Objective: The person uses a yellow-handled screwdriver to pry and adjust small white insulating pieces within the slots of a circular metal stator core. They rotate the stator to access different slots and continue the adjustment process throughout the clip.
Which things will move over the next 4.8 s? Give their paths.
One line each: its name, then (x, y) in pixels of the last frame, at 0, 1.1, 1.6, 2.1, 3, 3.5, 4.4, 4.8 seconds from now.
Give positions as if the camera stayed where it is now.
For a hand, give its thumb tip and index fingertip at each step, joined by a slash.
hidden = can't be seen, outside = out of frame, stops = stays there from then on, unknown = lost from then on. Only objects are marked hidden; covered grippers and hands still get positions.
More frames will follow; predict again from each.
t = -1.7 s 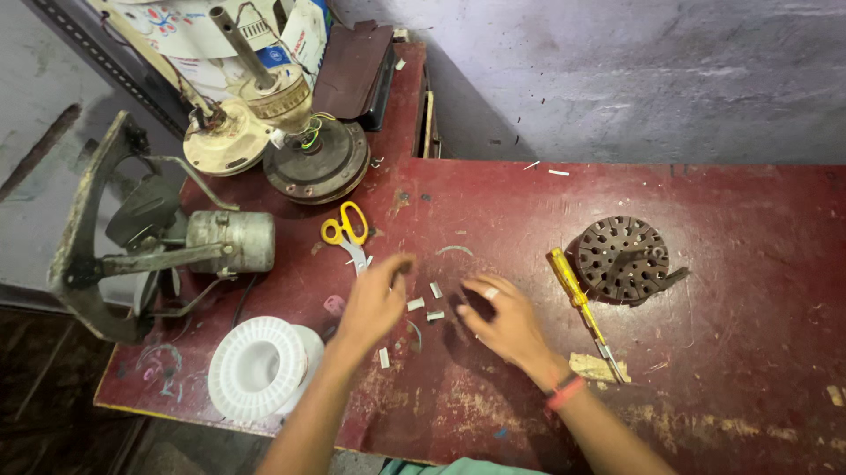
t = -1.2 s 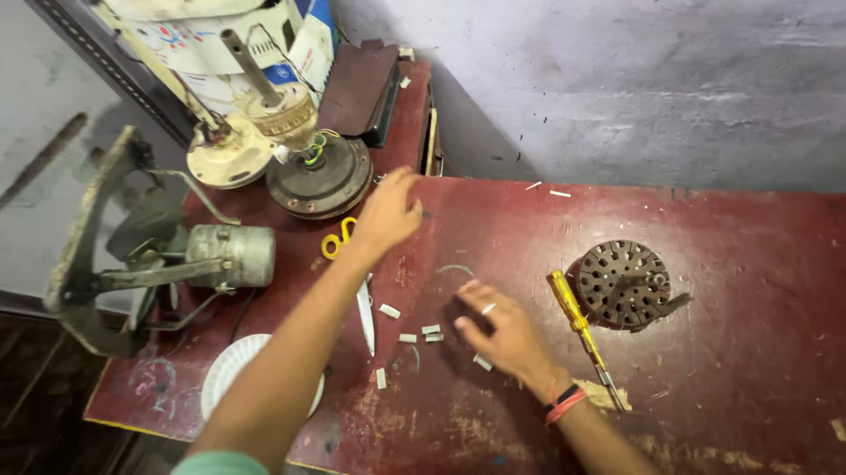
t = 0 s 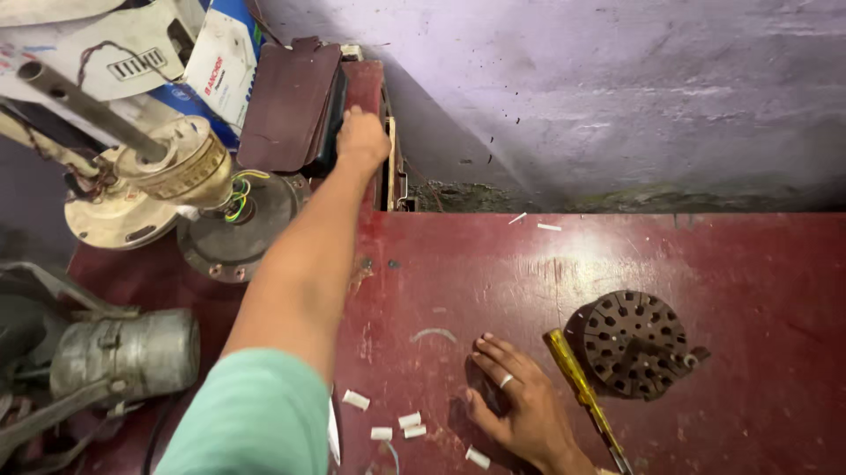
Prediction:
round slotted metal stator core: (633, 344) (633, 344) (633, 344) (649, 300) (526, 265) (524, 261) stops
yellow-handled screwdriver: (583, 393) (583, 393) (591, 334) (608, 359) (618, 340) (551, 324) (564, 337) (658, 336)
left hand: (377, 137)/(368, 128) (427, 306)/(411, 275) (425, 279)/(426, 260) (645, 301)/(656, 250) (527, 249)/(516, 242) (502, 249)/(516, 209) (435, 293)/(416, 251) (542, 272)/(484, 217)
right hand: (473, 392)/(479, 354) (445, 367)/(442, 328) (593, 337)/(603, 314) (608, 368)/(611, 341) (598, 363)/(601, 354) (522, 335)/(504, 327) (548, 352)/(529, 356) (623, 340)/(601, 341)

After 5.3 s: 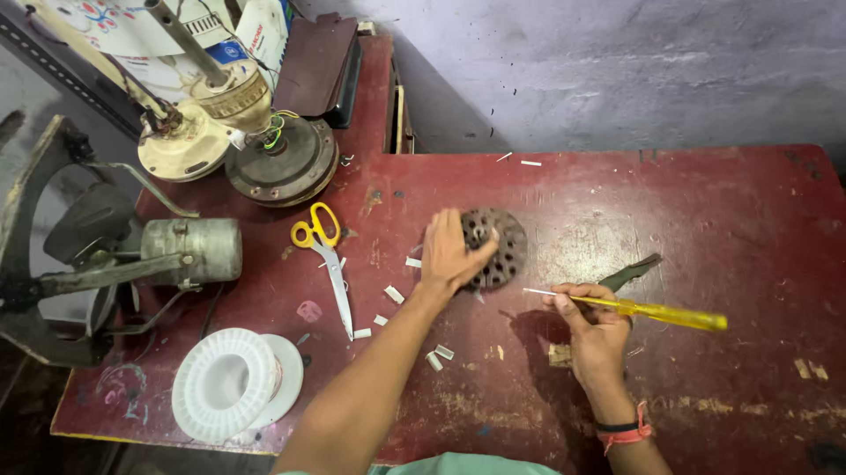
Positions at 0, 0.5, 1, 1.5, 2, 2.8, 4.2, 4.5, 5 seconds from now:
round slotted metal stator core: (489, 247) (503, 257) (502, 258) (502, 260) (500, 261) (497, 260) (487, 251) stops
yellow-handled screwdriver: (632, 309) (575, 331) (565, 344) (577, 333) (567, 336) (562, 349) (533, 321) (536, 327) (532, 301)
left hand: (495, 236)/(464, 223) (514, 301)/(489, 219) (514, 304)/(485, 218) (514, 304)/(484, 219) (512, 304)/(485, 218) (510, 301)/(472, 218) (504, 279)/(458, 215) (507, 279)/(459, 213) (502, 284)/(458, 211)
right hand: (563, 297)/(571, 290) (529, 292)/(535, 290) (525, 296)/(528, 296) (531, 294)/(535, 296) (528, 294)/(535, 298) (526, 304)/(529, 305) (505, 275)/(508, 273) stops

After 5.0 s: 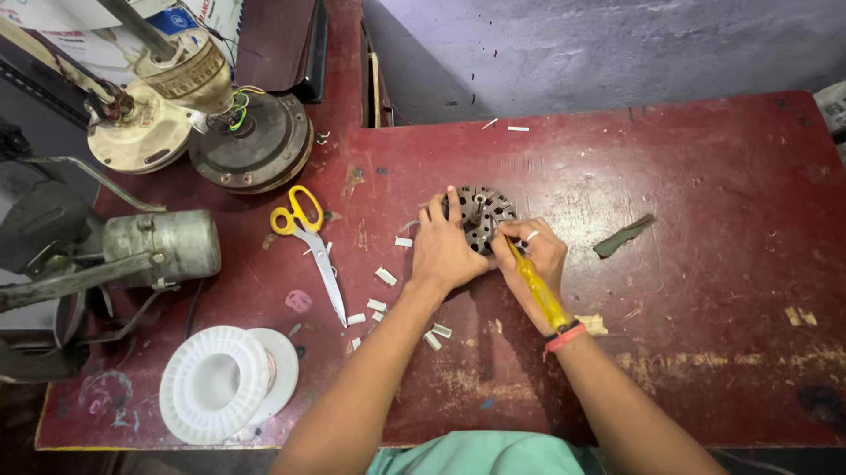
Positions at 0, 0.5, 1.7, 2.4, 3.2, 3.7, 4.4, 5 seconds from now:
yellow-handled screwdriver: (529, 273) (533, 301) (529, 268) (528, 270) (533, 293) (534, 288) (535, 300) (531, 314)
left hand: (497, 258)/(446, 188) (504, 259)/(447, 187) (500, 261)/(450, 189) (492, 267)/(452, 185) (487, 270)/(461, 183) (483, 278)/(468, 184) (486, 270)/(462, 182) (496, 266)/(452, 187)

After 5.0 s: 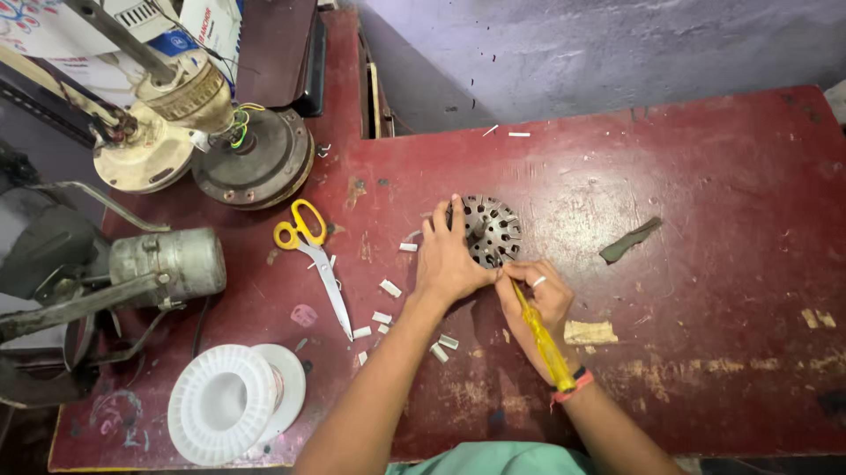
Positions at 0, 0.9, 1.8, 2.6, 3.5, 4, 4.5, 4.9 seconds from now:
yellow-handled screwdriver: (534, 322) (538, 303) (532, 288) (589, 265) (509, 238) stops
dark green sandpaper strip: (629, 240) (629, 240) (629, 240) (629, 240) (619, 259) (546, 244) (500, 268) (502, 240)
left hand: (498, 272)/(451, 194) (495, 272)/(447, 193) (483, 278)/(460, 189) (496, 279)/(456, 190) (491, 280)/(459, 193) (498, 282)/(458, 193) (488, 282)/(462, 193) (486, 286)/(464, 195)
right hand: (505, 257)/(507, 257) (505, 258)/(507, 254) (499, 255)/(501, 254) (591, 268)/(594, 261) (643, 262)/(631, 243) (552, 254)/(551, 245) (494, 265)/(494, 245) (499, 259)/(498, 248)

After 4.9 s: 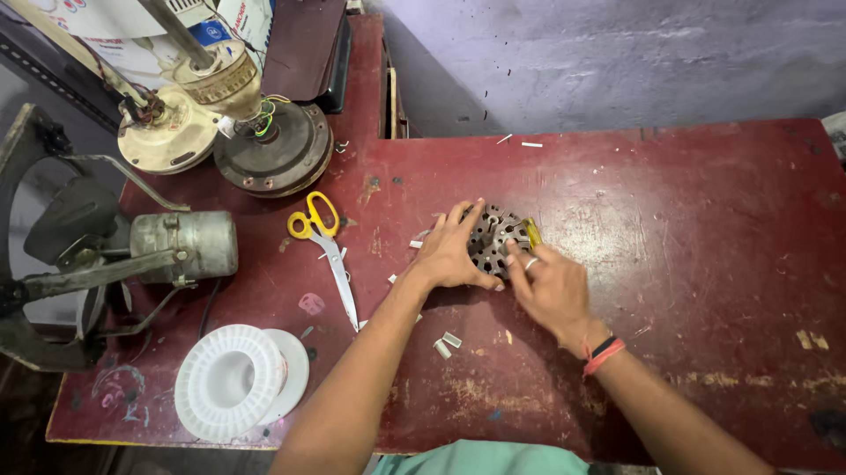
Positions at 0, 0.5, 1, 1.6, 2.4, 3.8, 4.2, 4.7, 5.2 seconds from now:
dark green sandpaper strip: (517, 241) (515, 235) (511, 243) (511, 245) (515, 231) (519, 235) (514, 231) (510, 221) (514, 241)
left hand: (493, 289)/(477, 199) (494, 289)/(474, 197) (494, 287)/(472, 196) (502, 284)/(468, 197) (482, 227)/(452, 219) (482, 215)/(462, 212) stops
right hand: (508, 263)/(506, 252) (506, 253)/(521, 276) (509, 254)/(527, 282) (507, 250)/(509, 238) (513, 250)/(514, 241) (470, 283)/(513, 231) (475, 283)/(511, 233) (473, 273)/(514, 234) (474, 291)/(508, 241)

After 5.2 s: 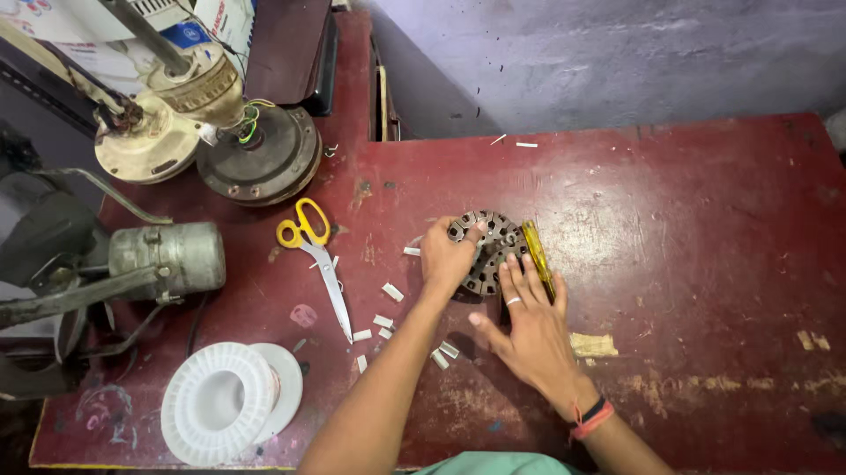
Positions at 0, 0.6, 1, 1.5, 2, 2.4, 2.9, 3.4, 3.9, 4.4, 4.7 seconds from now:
dark green sandpaper strip: (512, 253) (506, 232) (505, 236) (509, 238) (502, 228) (504, 236) (514, 241) (513, 217) (509, 251) (509, 242) (514, 254)
right hand: (471, 301)/(505, 248) (475, 282)/(513, 238) (478, 278)/(505, 236) (501, 273)/(513, 247) (469, 279)/(511, 237) (477, 283)/(507, 241) (473, 291)/(514, 241) (478, 273)/(515, 231) (483, 293)/(509, 249) (481, 289)/(507, 247) (475, 300)/(512, 254)

